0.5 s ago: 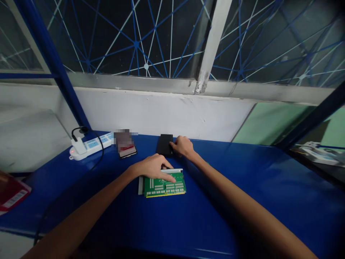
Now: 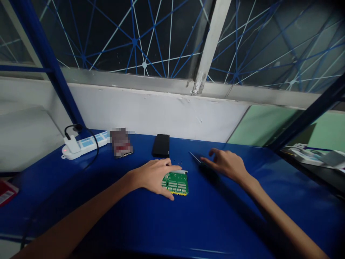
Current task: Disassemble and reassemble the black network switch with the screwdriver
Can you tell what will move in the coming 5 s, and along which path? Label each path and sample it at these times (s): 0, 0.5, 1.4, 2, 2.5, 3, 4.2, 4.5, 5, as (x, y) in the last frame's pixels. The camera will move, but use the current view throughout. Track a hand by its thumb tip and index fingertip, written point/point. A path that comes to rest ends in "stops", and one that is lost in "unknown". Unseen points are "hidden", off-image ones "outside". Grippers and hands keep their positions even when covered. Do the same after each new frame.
green-handled screwdriver: (204, 167) (204, 139) (184, 140) (185, 141) (187, 142) (188, 144) (185, 145) stops
left hand: (176, 201)/(183, 168) (174, 193)/(178, 167) (177, 191)/(177, 167) (178, 189)/(177, 167) (178, 187)/(177, 167) (182, 161)/(185, 161) (180, 164)/(179, 165) stops
right hand: (202, 158)/(210, 157) (201, 138)/(205, 140) (178, 137)/(187, 139) (178, 138)/(187, 139) (183, 144)/(186, 144) (188, 146)/(183, 141) (182, 143)/(181, 140) (181, 146)/(179, 139) (181, 146)/(178, 138)

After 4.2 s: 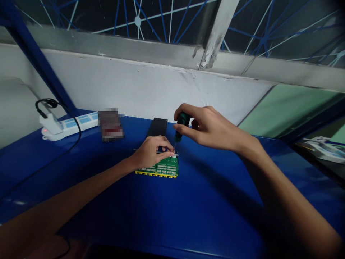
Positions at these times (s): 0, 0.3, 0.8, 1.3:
right hand: (177, 127)/(177, 124) (176, 131)/(174, 123) (176, 132)/(174, 121) (175, 139)/(170, 128)

